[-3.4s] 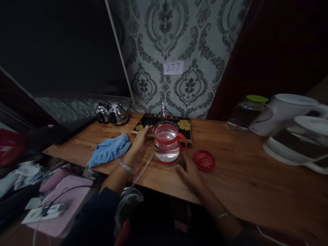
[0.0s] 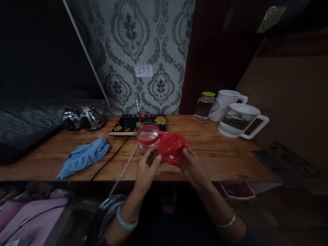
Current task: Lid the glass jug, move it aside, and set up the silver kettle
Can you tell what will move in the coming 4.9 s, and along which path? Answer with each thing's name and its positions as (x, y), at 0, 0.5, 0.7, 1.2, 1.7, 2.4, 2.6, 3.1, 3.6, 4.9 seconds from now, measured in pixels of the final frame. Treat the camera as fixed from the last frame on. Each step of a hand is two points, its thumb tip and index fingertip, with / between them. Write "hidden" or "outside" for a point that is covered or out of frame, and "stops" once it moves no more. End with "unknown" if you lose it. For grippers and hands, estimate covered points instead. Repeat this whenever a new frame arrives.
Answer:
glass jug with red handle: (148, 140) (148, 140) (148, 140) (148, 140) (148, 140) (148, 140) (148, 140) (148, 140) (148, 140) (166, 149)
red plastic jug lid: (173, 148) (168, 155) (166, 156) (158, 154) (149, 126) (150, 131) (150, 131) (150, 132) (147, 131) (159, 132)
left hand: (161, 155)/(159, 148) (155, 155)/(155, 152) (156, 161)/(152, 148) (153, 155)/(155, 148) (148, 125)/(148, 123) (147, 130)/(149, 130) (148, 130)/(150, 129) (148, 130)/(152, 127) (139, 150)/(128, 133) (163, 160)/(151, 142)
right hand: (182, 148)/(177, 144) (180, 151)/(174, 147) (179, 154)/(174, 149) (173, 159)/(167, 152) (185, 149)/(179, 148) (186, 151)/(182, 151) (186, 151)/(181, 152) (183, 153)/(179, 153) (175, 157)/(173, 152) (170, 166)/(169, 145)

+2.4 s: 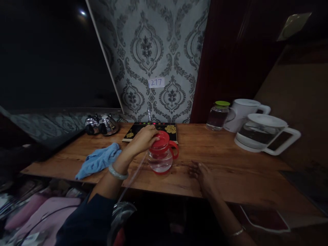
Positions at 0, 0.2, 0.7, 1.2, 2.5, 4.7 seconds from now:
glass jug with red handle: (161, 157) (161, 157) (161, 157) (161, 157) (173, 159) (204, 134)
red plastic jug lid: (160, 139) (161, 140) (161, 140) (158, 139) (170, 141) (206, 120)
left hand: (158, 138)/(160, 138) (159, 138)/(161, 137) (159, 138)/(162, 135) (150, 157)/(140, 140) (173, 170)/(161, 150) (197, 148)/(188, 135)
right hand: (198, 162)/(193, 162) (197, 163)/(193, 163) (194, 165)/(191, 164) (186, 168)/(184, 162) (181, 177)/(179, 154) (196, 144)/(214, 139)

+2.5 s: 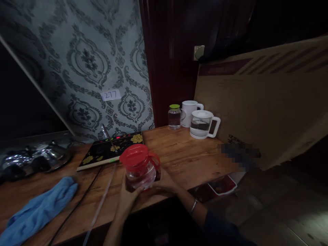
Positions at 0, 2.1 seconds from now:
glass jug with red handle: (140, 173) (166, 138)
red plastic jug lid: (134, 155) (164, 125)
left hand: (143, 184)/(129, 167) (163, 153)/(154, 143)
right hand: (150, 190)/(147, 165) (163, 149)/(175, 140)

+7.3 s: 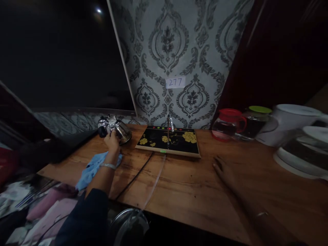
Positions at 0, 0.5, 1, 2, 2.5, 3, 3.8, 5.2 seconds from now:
silver kettle with black handle: (120, 133) (118, 155) (166, 185) (187, 182) (187, 184) (188, 178) (190, 180) (183, 171)
left hand: (114, 129)/(115, 135) (106, 157)/(101, 167) (151, 186)/(146, 194) (185, 185)/(185, 193) (182, 181)/(193, 189) (181, 177)/(186, 176) (185, 186)/(182, 170) (175, 185)/(167, 170)
right hand: (214, 163)/(213, 158) (214, 162)/(212, 157) (212, 164)/(212, 157) (200, 191)/(195, 172) (203, 187)/(198, 182) (192, 198)/(186, 190) (193, 197)/(187, 179) (199, 184)/(195, 171)

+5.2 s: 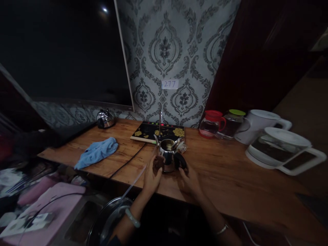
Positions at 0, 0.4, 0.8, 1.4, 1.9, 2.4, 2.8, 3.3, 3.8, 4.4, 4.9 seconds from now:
left hand: (160, 168)/(155, 156) (160, 170)/(154, 157) (158, 170)/(154, 158) (156, 170)/(154, 159) (156, 170)/(154, 160) (140, 132)/(145, 127) (146, 126)/(150, 124) (150, 124)/(151, 125) (151, 124)/(151, 125) (151, 124)/(152, 124) (139, 126)/(140, 120)
right hand: (180, 167)/(178, 158) (180, 162)/(178, 155) (179, 156)/(177, 151) (179, 156)/(177, 151) (179, 157)/(177, 151) (180, 162)/(177, 157) (181, 160)/(178, 156) (181, 160)/(177, 157) (180, 160)/(177, 156) (181, 161)/(177, 156) (177, 162)/(176, 155)

